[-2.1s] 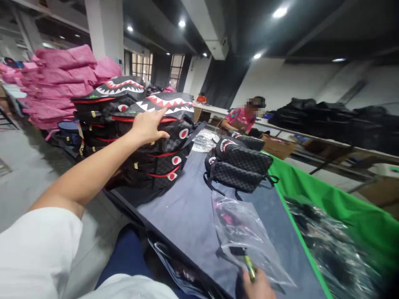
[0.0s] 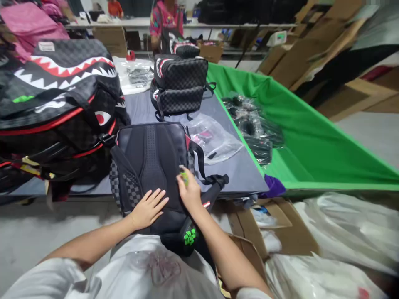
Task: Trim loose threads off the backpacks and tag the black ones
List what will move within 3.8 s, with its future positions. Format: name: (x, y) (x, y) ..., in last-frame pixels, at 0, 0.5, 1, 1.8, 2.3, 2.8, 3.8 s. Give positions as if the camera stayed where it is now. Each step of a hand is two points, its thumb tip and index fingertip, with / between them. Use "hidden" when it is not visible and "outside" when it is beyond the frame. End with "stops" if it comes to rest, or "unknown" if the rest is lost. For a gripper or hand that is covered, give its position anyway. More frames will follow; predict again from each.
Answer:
black checkered shark backpack: (155, 179) (154, 178) (151, 176) (152, 171) (149, 169) (151, 167) (148, 166)
green pen-shaped thread trimmer: (185, 177) (193, 178) (185, 189) (187, 189) (193, 186) (197, 175) (195, 173)
left hand: (161, 214)/(168, 201) (191, 168)/(181, 163) (180, 171)/(178, 164) (178, 153)/(172, 140) (176, 173)/(176, 165) (176, 174)/(177, 170) (176, 173)/(177, 170)
right hand: (180, 179)/(179, 169) (189, 188)/(193, 175) (184, 193)/(187, 181) (181, 192)/(188, 183) (183, 177)/(186, 172) (181, 169)/(187, 171) (180, 168)/(185, 171)

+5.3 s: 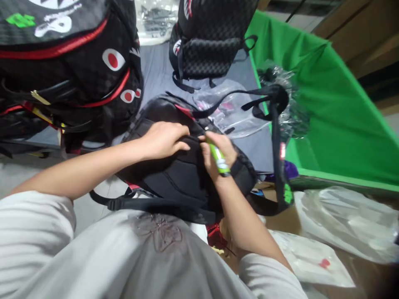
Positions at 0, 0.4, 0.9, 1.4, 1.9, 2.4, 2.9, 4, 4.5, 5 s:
black checkered shark backpack: (181, 166) (180, 167) (180, 163) (177, 159) (176, 154) (174, 156) (171, 155) (169, 153) stops
green pen-shaped thread trimmer: (218, 158) (197, 162) (207, 149) (202, 137) (195, 134) (189, 135) (192, 136) (191, 135) (197, 137) (192, 135)
left hand: (189, 146)/(187, 137) (184, 123)/(195, 100) (183, 134)/(208, 99) (184, 129)/(198, 103) (186, 129)/(195, 99) (185, 128)/(193, 100) (183, 126)/(193, 101) stops
right hand: (207, 148)/(209, 137) (187, 146)/(187, 136) (195, 143)/(197, 138) (193, 136)/(189, 134) (185, 136)/(184, 131) (182, 133)/(182, 132) (186, 133)/(187, 133) stops

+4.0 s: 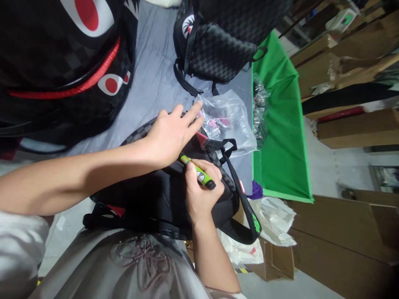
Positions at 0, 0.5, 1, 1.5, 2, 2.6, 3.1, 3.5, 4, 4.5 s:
black checkered shark backpack: (162, 183) (162, 181) (160, 180) (166, 190) (174, 212) (170, 206) (177, 211) (174, 209) (170, 203) (163, 200)
green pen-shaped thread trimmer: (198, 172) (206, 175) (199, 170) (225, 198) (243, 216) (190, 178) (179, 187) (162, 206) (149, 189) (125, 183)
left hand: (182, 147)/(205, 120) (185, 147)/(207, 120) (184, 147)/(207, 120) (179, 150)/(206, 121) (176, 174)/(198, 120) (175, 163)/(189, 117) (151, 167)/(185, 112) (127, 165)/(160, 119) (117, 156)/(145, 106) (109, 155)/(131, 110)
right hand: (193, 166)/(192, 165) (194, 166)/(194, 165) (194, 166)/(193, 164) (222, 203)/(223, 171) (218, 220)/(220, 187) (181, 175)/(181, 173) (167, 192)/(169, 172) (147, 215)/(143, 197) (140, 195)/(136, 184) (122, 185)/(113, 172)

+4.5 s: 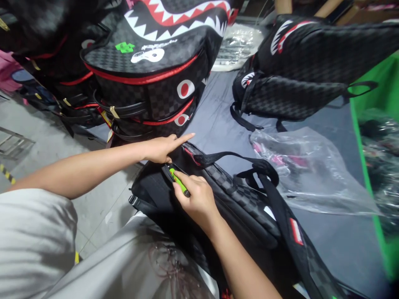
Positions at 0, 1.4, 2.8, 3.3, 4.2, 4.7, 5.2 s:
black checkered shark backpack: (206, 212) (202, 205) (202, 206) (197, 201) (199, 203) (195, 205) (201, 205)
green pen-shaped thread trimmer: (178, 182) (181, 178) (179, 175) (178, 175) (178, 175) (192, 184) (264, 201)
right hand: (176, 182)/(172, 171) (180, 178)/(175, 168) (178, 177)/(174, 169) (176, 176)/(173, 167) (177, 175)/(173, 167) (195, 182)/(188, 176) (300, 197)/(303, 197)

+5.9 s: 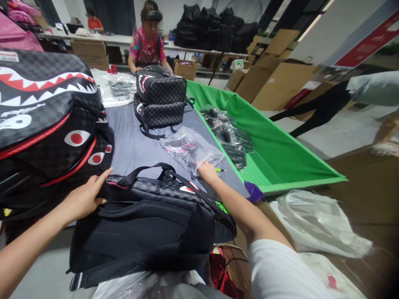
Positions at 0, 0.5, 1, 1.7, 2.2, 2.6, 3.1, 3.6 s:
black checkered shark backpack: (143, 226) (134, 234) (134, 234) (128, 238) (140, 229) stops
green pen-shaped thread trimmer: (218, 170) hidden hidden hidden (145, 195) (131, 195) stops
small pink and black tag: hidden (220, 173) (194, 179) (116, 200) hidden hidden hidden hidden
left hand: (105, 196)/(111, 169) (107, 199)/(111, 168) (141, 293)/(140, 234) (86, 226)/(75, 211) (101, 221)/(86, 206) stops
right hand: (201, 169)/(198, 167) (224, 172)/(226, 175) (175, 197)/(166, 195) (122, 195)/(122, 194) (116, 208)/(117, 212) (98, 208)/(99, 211) (93, 205)/(98, 206) (95, 208)/(94, 206)

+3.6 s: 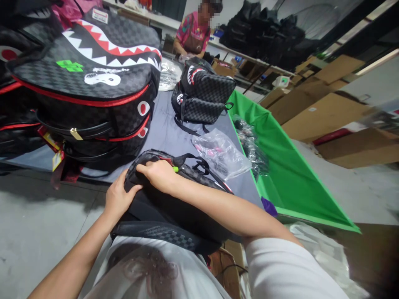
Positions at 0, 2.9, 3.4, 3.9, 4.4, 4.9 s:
black checkered shark backpack: (171, 203) (236, 59) stops
black checkered shark backpack: (92, 79) outside (171, 185) (171, 181) (175, 181) (172, 180)
green pen-shaped thread trimmer: (175, 169) hidden hidden (229, 228) (208, 206) (198, 217)
right hand: (143, 172)/(140, 170) (233, 201)/(221, 184) (213, 207)/(212, 188) (234, 208)/(231, 188) (206, 197)/(195, 192) (192, 211)/(196, 202)

